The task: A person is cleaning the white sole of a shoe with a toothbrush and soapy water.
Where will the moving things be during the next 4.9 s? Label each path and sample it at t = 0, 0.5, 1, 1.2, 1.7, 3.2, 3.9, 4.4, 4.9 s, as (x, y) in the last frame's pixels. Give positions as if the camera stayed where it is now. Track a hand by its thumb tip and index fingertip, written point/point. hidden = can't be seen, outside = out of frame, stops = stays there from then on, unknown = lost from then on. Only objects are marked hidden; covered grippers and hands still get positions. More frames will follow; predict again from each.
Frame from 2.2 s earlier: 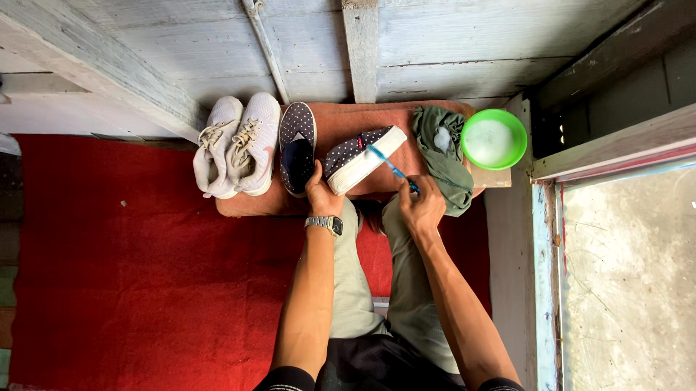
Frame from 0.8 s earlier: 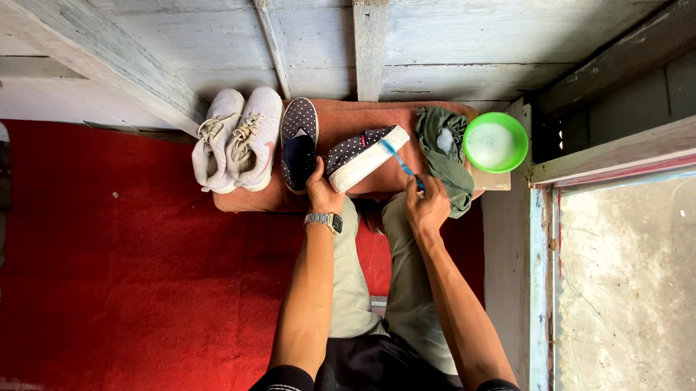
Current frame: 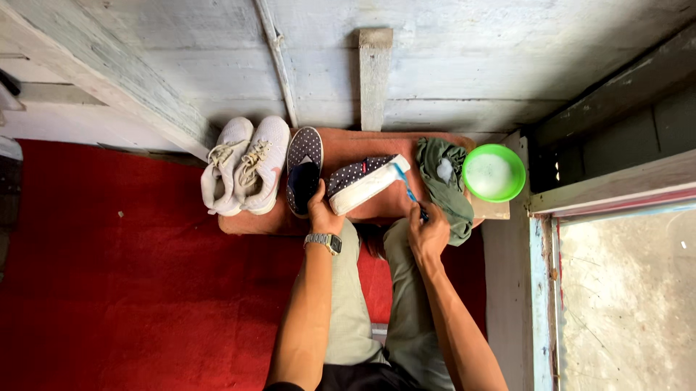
blue toothbrush: (410, 192) (411, 191) (403, 194) (402, 195) (410, 191) (389, 199) (406, 196) (387, 203) (410, 194)
right hand: (416, 204)/(418, 206) (417, 203)/(418, 203) (410, 207)/(414, 208) (409, 208)/(411, 208) (417, 204)/(416, 205) (398, 212)/(400, 213) (413, 211)/(417, 212) (395, 216)/(399, 215) (415, 207)/(418, 207)

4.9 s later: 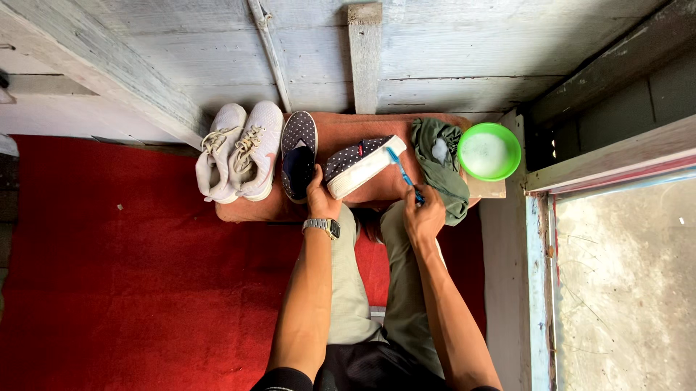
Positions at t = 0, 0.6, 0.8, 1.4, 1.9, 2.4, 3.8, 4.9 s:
blue toothbrush: (405, 176) (393, 180) (383, 184) (383, 184) (370, 190) (403, 177) (377, 186) (394, 178)
right hand: (410, 188)/(414, 189) (401, 194)/(403, 194) (389, 197)/(393, 197) (392, 198)/(396, 198) (381, 202)/(387, 207) (409, 191)/(414, 193) (388, 199)/(392, 200) (401, 194)/(405, 194)

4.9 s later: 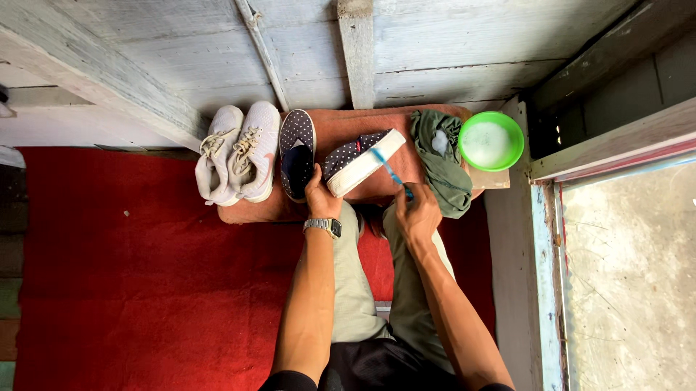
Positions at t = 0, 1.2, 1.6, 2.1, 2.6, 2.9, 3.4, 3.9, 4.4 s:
blue toothbrush: (393, 174) (399, 165) (386, 171) (408, 164) (398, 167) (393, 172) (404, 162) (407, 161) (397, 163)
right hand: (401, 189)/(405, 189) (406, 180)/(409, 179) (397, 186)/(399, 182) (413, 177)/(416, 177) (408, 181)/(412, 181) (402, 184)/(407, 185) (412, 177)/(414, 175) (415, 175)/(417, 174) (408, 176)/(411, 174)

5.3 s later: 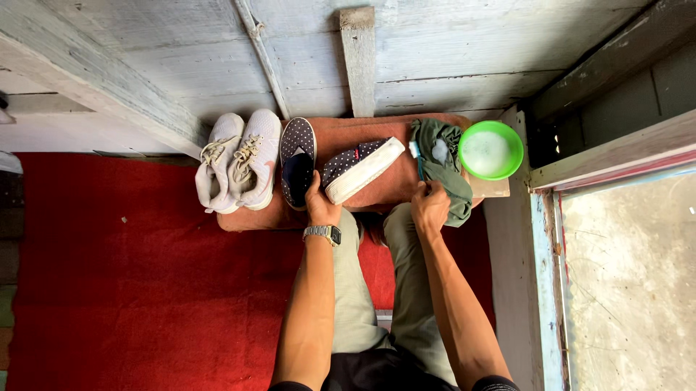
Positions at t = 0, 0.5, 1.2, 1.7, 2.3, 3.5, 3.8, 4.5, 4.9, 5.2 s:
blue toothbrush: (420, 167) (414, 170) (412, 163) (414, 164) (416, 166) (403, 174) (402, 174) (393, 181) (378, 190) (379, 189)
right hand: (425, 184)/(426, 185) (422, 186)/(421, 183) (419, 178)/(419, 176) (419, 183)/(420, 181) (420, 183)/(422, 182) (410, 188)/(413, 185) (410, 191)/(412, 188) (403, 200)/(406, 196) (389, 207)/(390, 204) (388, 207)/(389, 206)

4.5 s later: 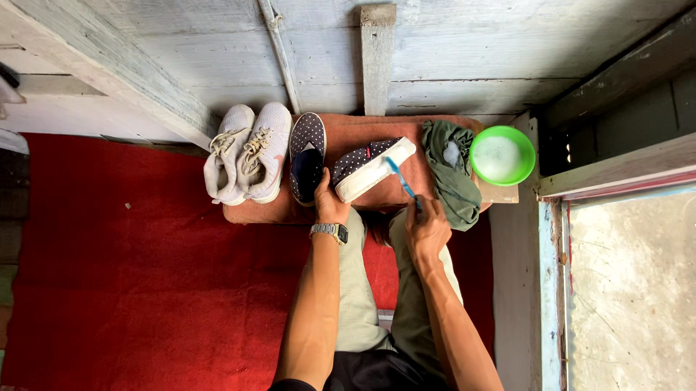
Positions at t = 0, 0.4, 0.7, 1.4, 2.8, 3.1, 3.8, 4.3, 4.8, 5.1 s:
blue toothbrush: (403, 182) (388, 190) (389, 190) (371, 204) (390, 196) (373, 204) (395, 191) (402, 185) stops
right hand: (413, 202)/(416, 198) (398, 208)/(400, 205) (397, 208)/(399, 207) (387, 222)/(387, 221) (401, 216)/(403, 215) (385, 221)/(387, 217) (403, 205)/(406, 205) (409, 199)/(414, 198) stops

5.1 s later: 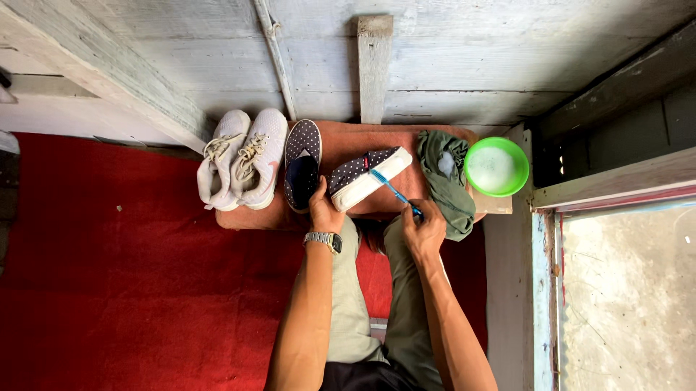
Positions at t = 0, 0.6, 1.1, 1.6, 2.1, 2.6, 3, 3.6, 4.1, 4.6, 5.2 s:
blue toothbrush: (396, 192) (399, 189) (400, 187) (412, 183) (408, 181) (405, 182) (404, 181) (407, 177) (416, 173) stops
right hand: (406, 207)/(409, 204) (410, 203)/(411, 200) (411, 202)/(411, 198) (418, 198)/(420, 196) (419, 197)/(420, 195) (415, 197)/(416, 194) (418, 195)/(420, 192) (419, 193)/(421, 188) stops

